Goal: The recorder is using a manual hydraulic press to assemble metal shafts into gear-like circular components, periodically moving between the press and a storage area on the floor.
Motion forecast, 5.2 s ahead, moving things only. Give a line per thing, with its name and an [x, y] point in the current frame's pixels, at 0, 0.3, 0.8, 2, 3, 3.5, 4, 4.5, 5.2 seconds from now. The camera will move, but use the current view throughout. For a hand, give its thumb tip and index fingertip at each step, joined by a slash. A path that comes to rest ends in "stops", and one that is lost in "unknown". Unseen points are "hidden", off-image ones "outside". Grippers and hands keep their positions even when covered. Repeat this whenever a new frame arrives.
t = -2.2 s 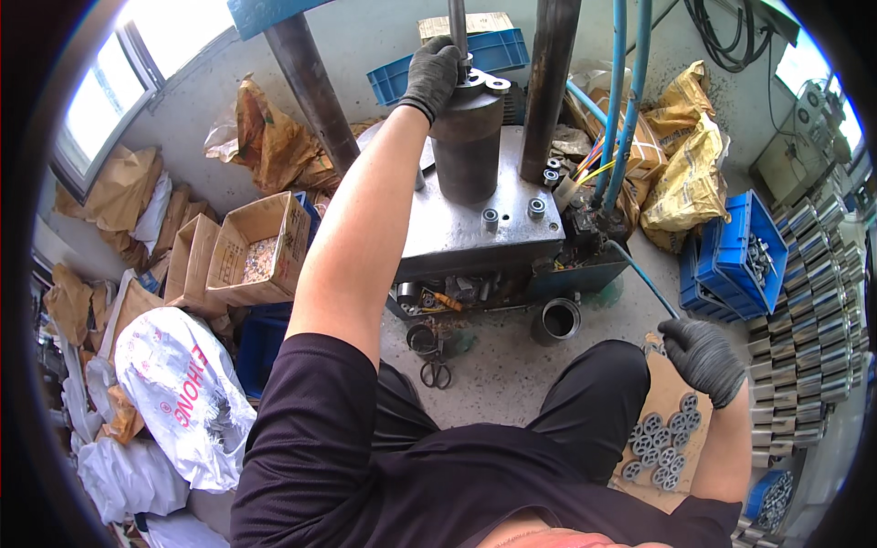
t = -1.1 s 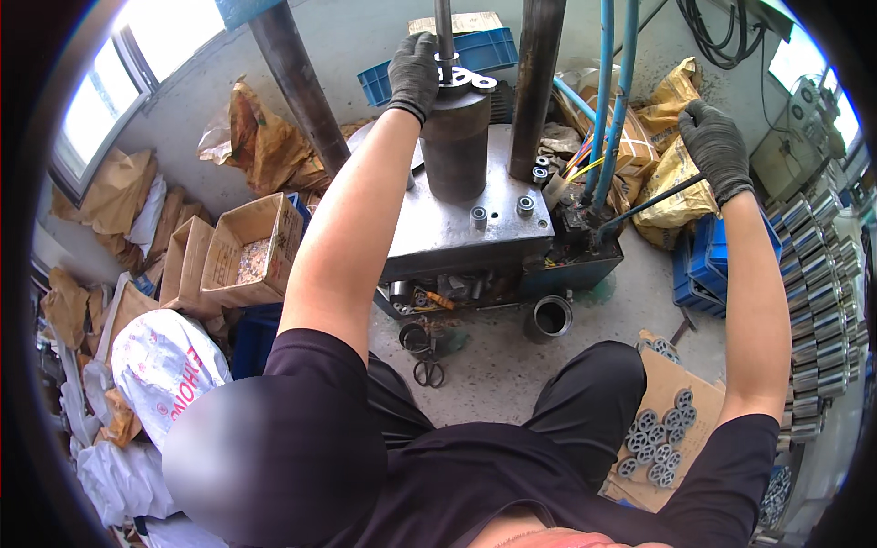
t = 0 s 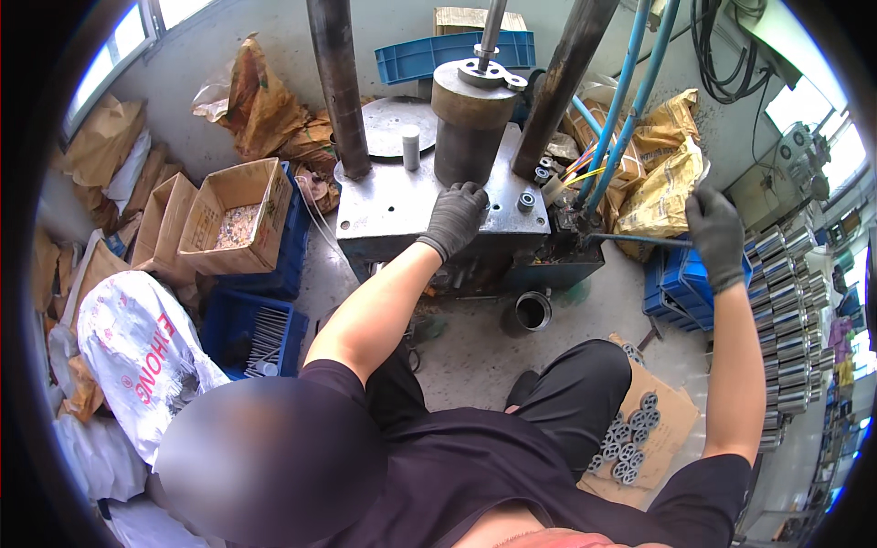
blue press lever with ball knob: [644, 240] [622, 262] [659, 283] [659, 283] [659, 283] [659, 283] [659, 283] [650, 271] [646, 221]
steel sleeve tube: [493, 25] [493, 25] [493, 25] [489, 6] [494, 6] [399, 21] [413, 11] outside outside
steel shaft with gear: [484, 63] [484, 63] [484, 63] [474, 55] [479, 59] [475, 53] [482, 49] [500, 43] [493, 40]
small ball bearing: [498, 224] [504, 235] [514, 254] [508, 240] [491, 75] [500, 76] [509, 80] [503, 80] [492, 83]
left hand: [482, 212]/[483, 200] [485, 204]/[486, 195] [516, 247]/[516, 227] [493, 61]/[474, 47] [489, 58]/[478, 46] [467, 35]/[438, 24] [482, 36]/[457, 30] [506, 25]/[487, 15] [501, 25]/[486, 14]
right hand: [693, 198]/[697, 196] [650, 287]/[651, 279] [515, 279]/[520, 251] [507, 253]/[513, 239] [500, 81]/[502, 73] [492, 82]/[506, 65] [510, 87]/[517, 76] [669, 278]/[671, 271] [676, 147]/[684, 148]

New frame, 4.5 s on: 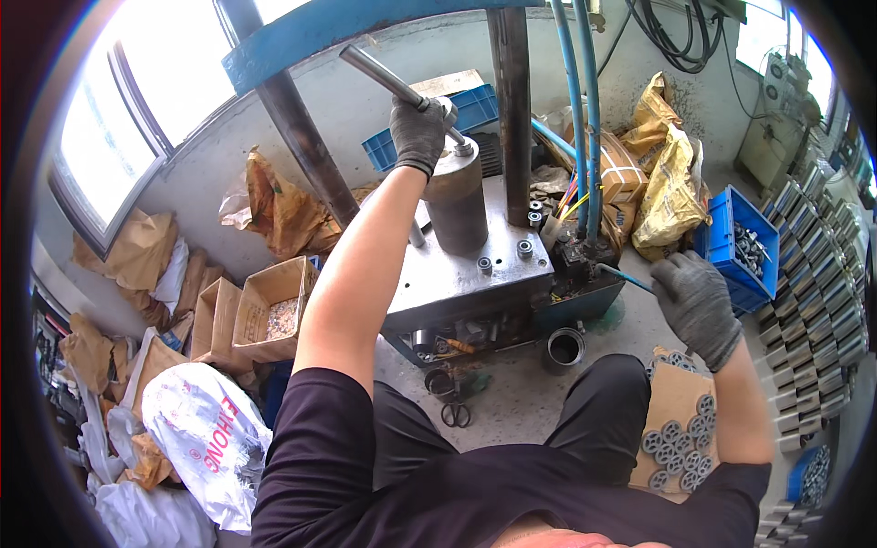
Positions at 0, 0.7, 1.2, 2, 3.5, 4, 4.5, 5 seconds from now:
blue press lever with ball knob: [636, 282] [628, 232] [630, 232] [631, 277] [628, 274] [636, 254] [628, 298] [627, 293]
steel sleeve tube: [380, 73] [380, 63] [408, 49] [432, 45] [440, 52] stops
left hand: [440, 101]/[422, 97] [439, 100]/[424, 94] [458, 95]/[438, 91] [455, 84]/[444, 81] stops
right hand: [654, 283]/[654, 275] [631, 149]/[641, 146] [642, 152]/[641, 144] [661, 298]/[660, 280] [657, 273]/[652, 261] [661, 207]/[658, 191] [653, 355]/[649, 350] [654, 341]/[647, 332]

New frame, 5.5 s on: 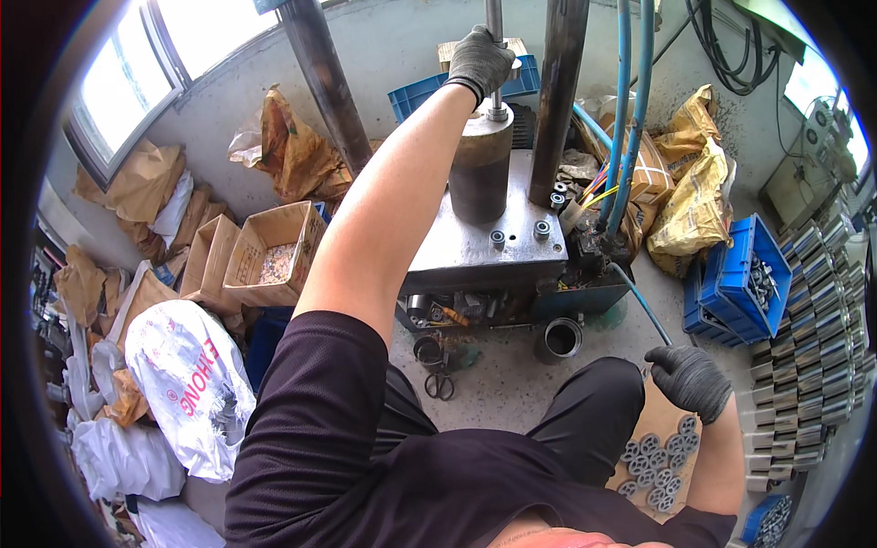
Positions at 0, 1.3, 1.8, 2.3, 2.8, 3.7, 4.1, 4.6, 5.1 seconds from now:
blue press lever with ball knob: [644, 304] [660, 231] [639, 285] [660, 295] stops
steel sleeve tube: [493, 15] [371, 187] [447, 222] [451, 233] stops
steel shaft with gear: [497, 81] [500, 200] [498, 251] [506, 308] [499, 339] outside outside outside hidden
small ball bearing: [497, 114] [523, 208] [518, 283] [522, 348] hidden hidden hidden hidden hidden
left hand: [508, 53]/[495, 44] [488, 181]/[468, 158] [482, 228]/[498, 236] [497, 273]/[511, 285] [503, 335]/[511, 323] [497, 319]/[500, 308] [494, 325]/[496, 314] [504, 335]/[509, 326] [397, 271]/[401, 254]
right hand: [658, 365]/[655, 354] [688, 149]/[692, 147] [675, 293]/[675, 282] [586, 336]/[588, 323] [528, 332]/[507, 335] outside outside outside [684, 371]/[689, 359]

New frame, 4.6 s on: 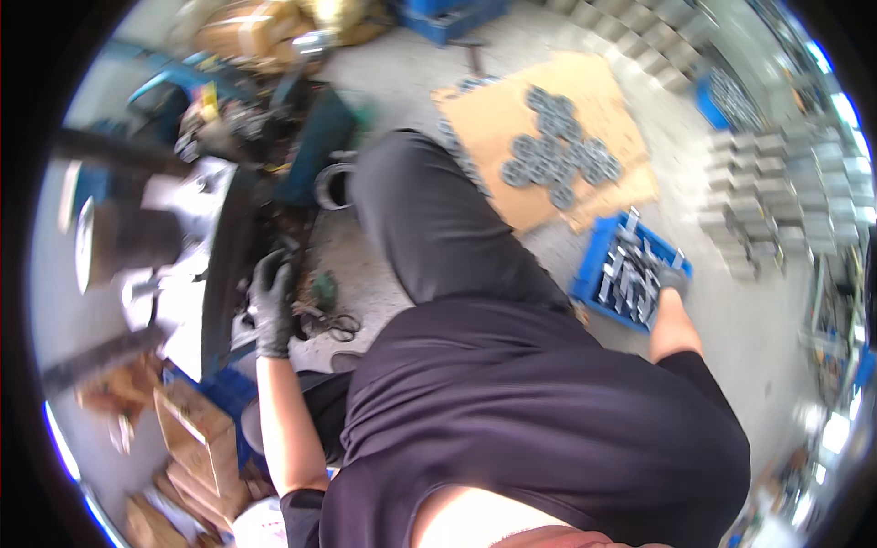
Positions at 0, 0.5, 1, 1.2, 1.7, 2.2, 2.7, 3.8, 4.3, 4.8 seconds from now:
dark steel shaft: hidden hidden hidden hidden hidden hidden [292, 438] [222, 242] [231, 223] [236, 222]
left hand: [291, 263]/[289, 251] [184, 362]/[178, 347] [353, 431]/[352, 428] [391, 420]/[390, 422] [397, 412]/[399, 419] [397, 446]/[402, 445] [296, 445]/[290, 438] [231, 258]/[244, 246] [246, 250]/[248, 242] [248, 249]/[253, 239]
right hand: [667, 263]/[672, 269] [444, 75]/[437, 61] [335, 194]/[326, 195] [329, 192]/[327, 188] [345, 149]/[345, 147] [329, 178]/[330, 177] [309, 183]/[307, 175] [224, 181]/[218, 172] [212, 166]/[212, 163] [210, 180]/[213, 181]

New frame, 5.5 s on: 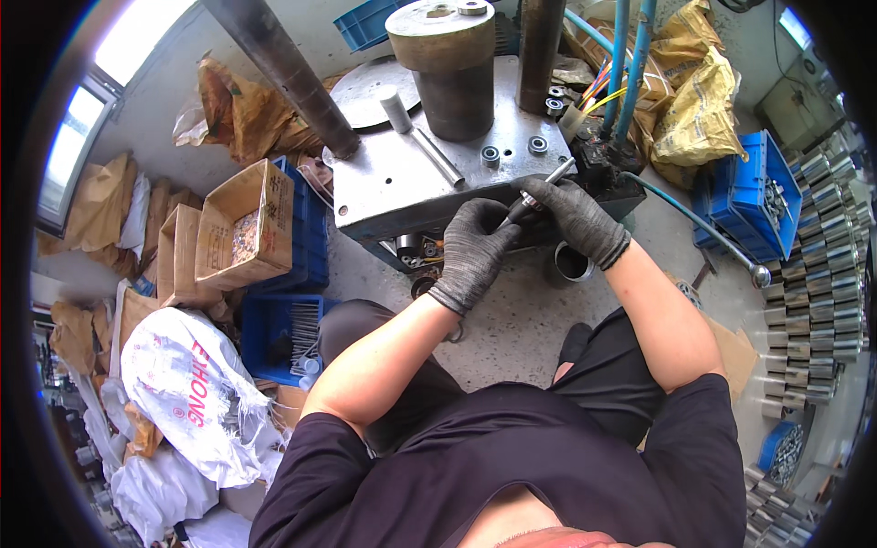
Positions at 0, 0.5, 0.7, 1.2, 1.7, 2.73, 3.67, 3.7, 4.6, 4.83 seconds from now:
blue press lever with ball knob: [692, 216] [692, 216] [692, 216] [692, 216] [692, 216] [692, 216] [692, 216] [692, 216] [677, 200] [675, 201]
dark steel shaft: [530, 200] [678, 261] [703, 341] [657, 440] [661, 427] [666, 397] [663, 255] [656, 241] [502, 226] [490, 216]
small ball bearing: [528, 200] [688, 252] [712, 342] hidden hidden hidden [663, 253] [655, 236] [482, 209] [468, 197]
grey gear wheel with holes: hidden [651, 416] [651, 416] [651, 416] [651, 416] [661, 400] [656, 279] [649, 273] [538, 270] [524, 252]
left hand: [517, 230]/[506, 215] [526, 261]/[534, 246] [523, 290]/[534, 270] [502, 303]/[510, 288] [497, 305]/[503, 292] [482, 311]/[485, 299] [538, 293]/[541, 271] [543, 288]/[546, 265] [524, 235]/[522, 232] [509, 214]/[510, 214]
right hand: [528, 190]/[515, 201] [673, 249]/[670, 258] [720, 328]/[710, 334] [671, 443]/[664, 440] [666, 428]/[665, 427] [655, 403]/[665, 400] [649, 274]/[651, 271] [643, 264]/[646, 261] [730, 236]/[732, 221] [716, 237]/[721, 209]

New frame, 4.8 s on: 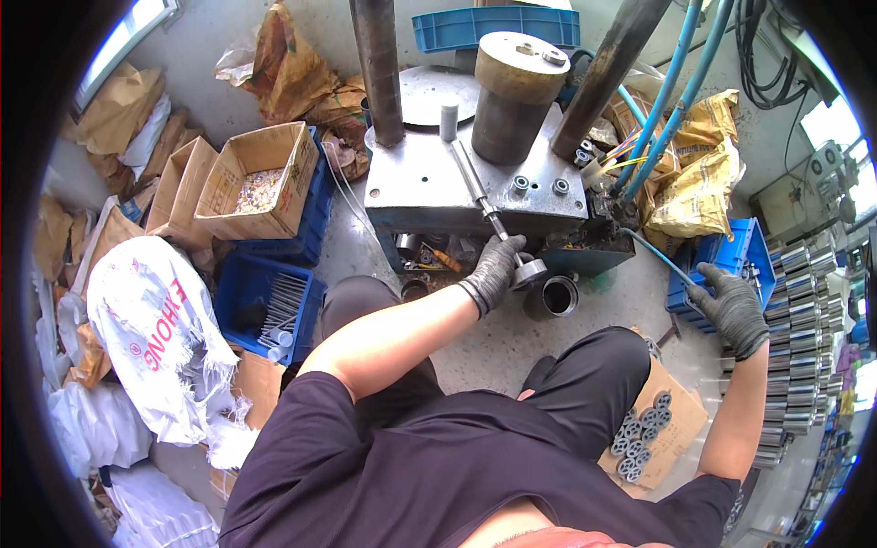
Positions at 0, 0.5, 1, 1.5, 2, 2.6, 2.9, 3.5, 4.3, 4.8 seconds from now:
blue press lever with ball knob: [665, 259] [663, 255] [664, 258] [664, 258] [653, 272] [651, 278] [651, 277] [649, 276] [661, 265] [670, 257]
steel sleeve tube: [466, 170] [480, 136] outside outside outside outside outside outside outside outside
dark steel shaft: [503, 236] [496, 227] [494, 59] [516, 10] [518, 13] [521, 23] stops
small ball bearing: [491, 214] [493, 201] [508, 88] outside outside [522, 12] [528, 4] stops
grey gear wheel with holes: [528, 274] [510, 270] [512, 80] [518, 44] [520, 46] [526, 45] stops
left hand: [521, 238]/[520, 238] [511, 238]/[506, 233] [516, 55]/[514, 49] [533, 24]/[519, 16] [533, 27]/[523, 22] [535, 25]/[529, 23] [542, 14]/[528, 11] outside/[538, 15] [542, 24]/[538, 19] [542, 27]/[531, 11]
right hand: [695, 292]/[702, 271] [696, 285]/[699, 270] [691, 283]/[690, 270] [687, 283]/[686, 266] [660, 334]/[657, 319] [658, 346]/[656, 330] stops

